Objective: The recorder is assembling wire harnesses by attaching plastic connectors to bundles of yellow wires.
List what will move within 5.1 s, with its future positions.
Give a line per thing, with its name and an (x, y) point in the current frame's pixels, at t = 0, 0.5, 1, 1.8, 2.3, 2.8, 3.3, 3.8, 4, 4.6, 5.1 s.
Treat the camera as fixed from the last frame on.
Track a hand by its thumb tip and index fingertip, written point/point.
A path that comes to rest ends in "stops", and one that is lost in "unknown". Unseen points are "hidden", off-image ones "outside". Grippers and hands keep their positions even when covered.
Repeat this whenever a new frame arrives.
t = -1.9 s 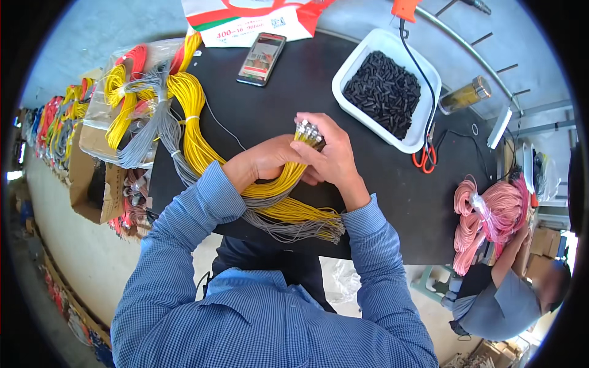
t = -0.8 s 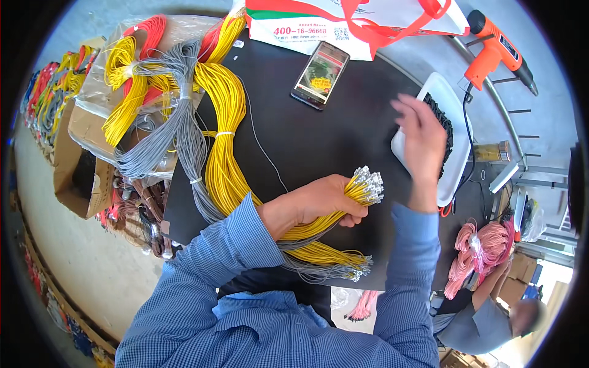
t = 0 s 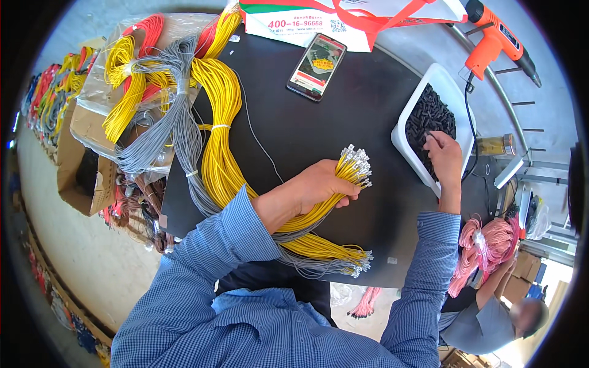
yellow wire bundle with metal terminals: (311, 217) (312, 210) (312, 199) (304, 207) (299, 211) (305, 202) (307, 200) (307, 199) (307, 200) (308, 199) (307, 206)
black connector sleeve: (429, 134) (429, 151) (370, 167) (360, 172) (353, 172) (352, 172) (356, 169) (352, 170) (356, 178) (363, 178) (367, 186)
left hand: (361, 189)/(359, 188) (356, 182)/(353, 181) (351, 170)/(348, 169) (348, 179)/(345, 175) (346, 175)/(342, 169) (342, 169)/(342, 163) (341, 170)/(342, 164) (342, 170)/(342, 164) (344, 168)/(344, 161) (347, 164)/(342, 156) (350, 170)/(350, 162)
right hand: (428, 137)/(427, 137) (433, 158)/(420, 148) (371, 172)/(364, 164) (365, 175)/(362, 169) (357, 177)/(355, 173) (356, 177)/(358, 167) (351, 173)/(348, 167) (352, 172)/(350, 170) (354, 179)/(354, 177) (397, 167)/(389, 160) (385, 168)/(381, 159)

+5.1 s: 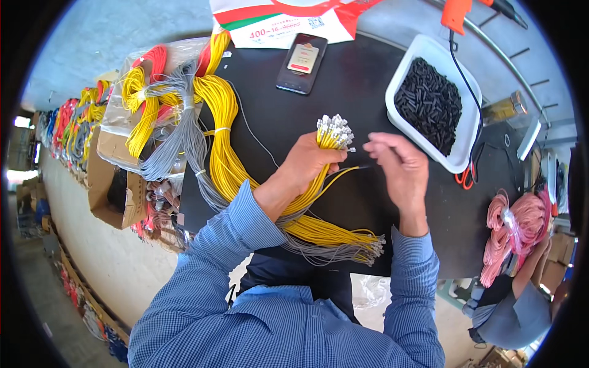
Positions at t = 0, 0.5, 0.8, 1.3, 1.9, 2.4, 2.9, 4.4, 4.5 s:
left hand: (346, 153)/(345, 145) (349, 155)/(350, 149) (351, 156)/(351, 150) (351, 157)/(351, 152) stops
right hand: (378, 144)/(372, 135) (320, 70)/(306, 63) (319, 73)/(308, 67) (328, 86)/(315, 82) (316, 86)/(303, 80) (319, 89)/(306, 83) (335, 78)/(327, 65) (327, 76)/(315, 66) (327, 76)/(314, 66)

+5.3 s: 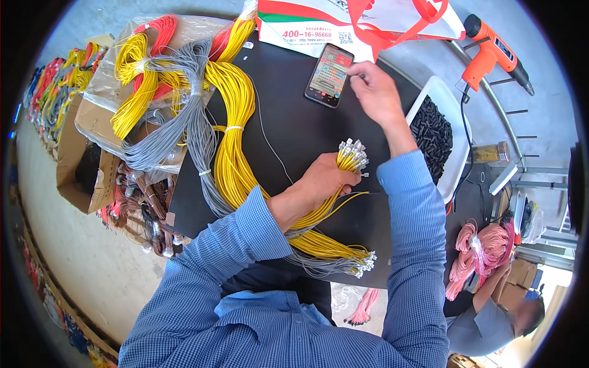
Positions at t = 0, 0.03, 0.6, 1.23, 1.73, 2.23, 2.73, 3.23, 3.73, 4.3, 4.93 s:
yellow wire bundle with metal terminals: (318, 212) (318, 212) (317, 210) (318, 211) (303, 171) (302, 170) (307, 175) (314, 194) (319, 206) stops
black connector sleeve: (375, 192) (375, 191) (375, 193) (378, 193) (349, 123) (347, 123) (354, 132) (375, 171) (376, 200) (374, 188) hidden
left hand: (360, 179)/(359, 173) (360, 178)/(359, 173) (361, 175)/(359, 171) (365, 181)/(363, 175) (322, 112)/(321, 108) (317, 113)/(319, 114) (321, 120)/(322, 124) (349, 145)/(348, 145) (360, 171)/(359, 169) (363, 179)/(360, 173) (365, 181)/(363, 175)
right hand: (352, 80)/(349, 75) (357, 78)/(355, 77) (383, 133)/(377, 130) (348, 97)/(343, 83) (345, 95)/(338, 80) (342, 87)/(337, 77) (336, 82)/(332, 75) (403, 157)/(402, 150) (381, 202)/(373, 195) (377, 201)/(380, 181) (381, 194)/(384, 186)

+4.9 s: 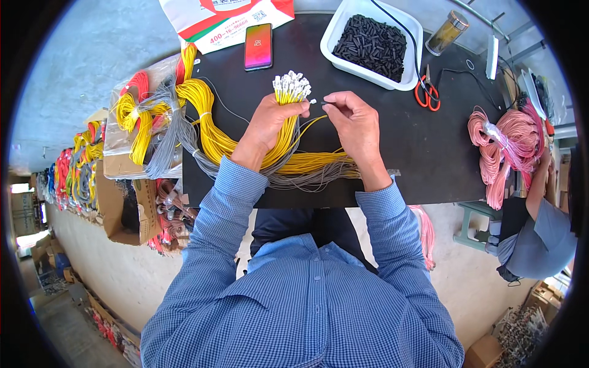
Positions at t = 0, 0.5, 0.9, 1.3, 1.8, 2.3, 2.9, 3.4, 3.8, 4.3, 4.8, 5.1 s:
black connector sleeve: (327, 103) (318, 104) (318, 105) (321, 104) (311, 98) (311, 97) (327, 110) (325, 109) stops
right hand: (327, 106)/(327, 99) (323, 105)/(322, 100) (322, 102)/(321, 101) (324, 104)/(325, 99) (316, 104)/(318, 86) (319, 104)/(322, 86) (325, 110)/(326, 106) (322, 100)/(323, 95) (321, 96)/(322, 97) (356, 58)/(356, 55) (338, 68)/(333, 67) (320, 98)/(318, 93)

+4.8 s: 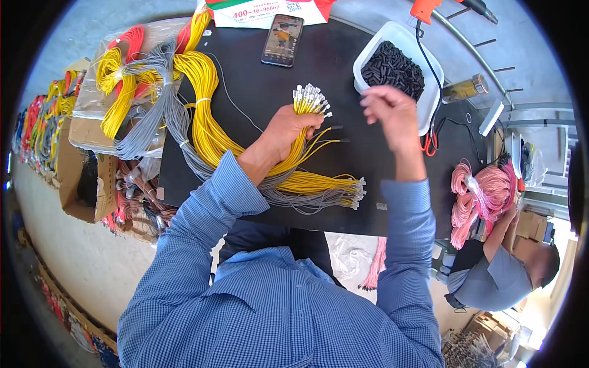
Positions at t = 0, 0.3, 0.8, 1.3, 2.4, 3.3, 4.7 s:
black connector sleeve: (337, 127) (338, 129) (338, 129) hidden hidden hidden (345, 137)
black connector sleeve: hidden (338, 117) (337, 114) (332, 118) (329, 117) (329, 122) (345, 133)
right hand: (367, 98)/(363, 94) (338, 120)/(338, 115) (339, 117)/(340, 112) (336, 119)/(336, 115) (336, 127)/(340, 108) (330, 120)/(331, 120) (385, 96)/(385, 96)

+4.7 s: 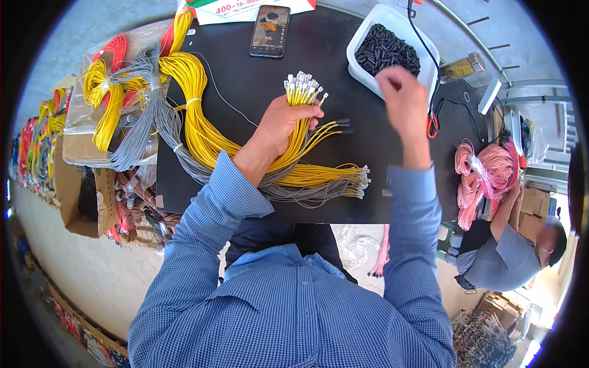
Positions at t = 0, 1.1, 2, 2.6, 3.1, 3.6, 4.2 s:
black connector sleeve: hidden (342, 100) (332, 102) (327, 104) (330, 112) (341, 117) (337, 115)
right hand: (382, 80)/(382, 79) (346, 105)/(345, 98) (334, 104)/(332, 101) (337, 112)/(335, 92) (332, 110)/(332, 101) (377, 67)/(377, 65) (346, 98)/(342, 90)

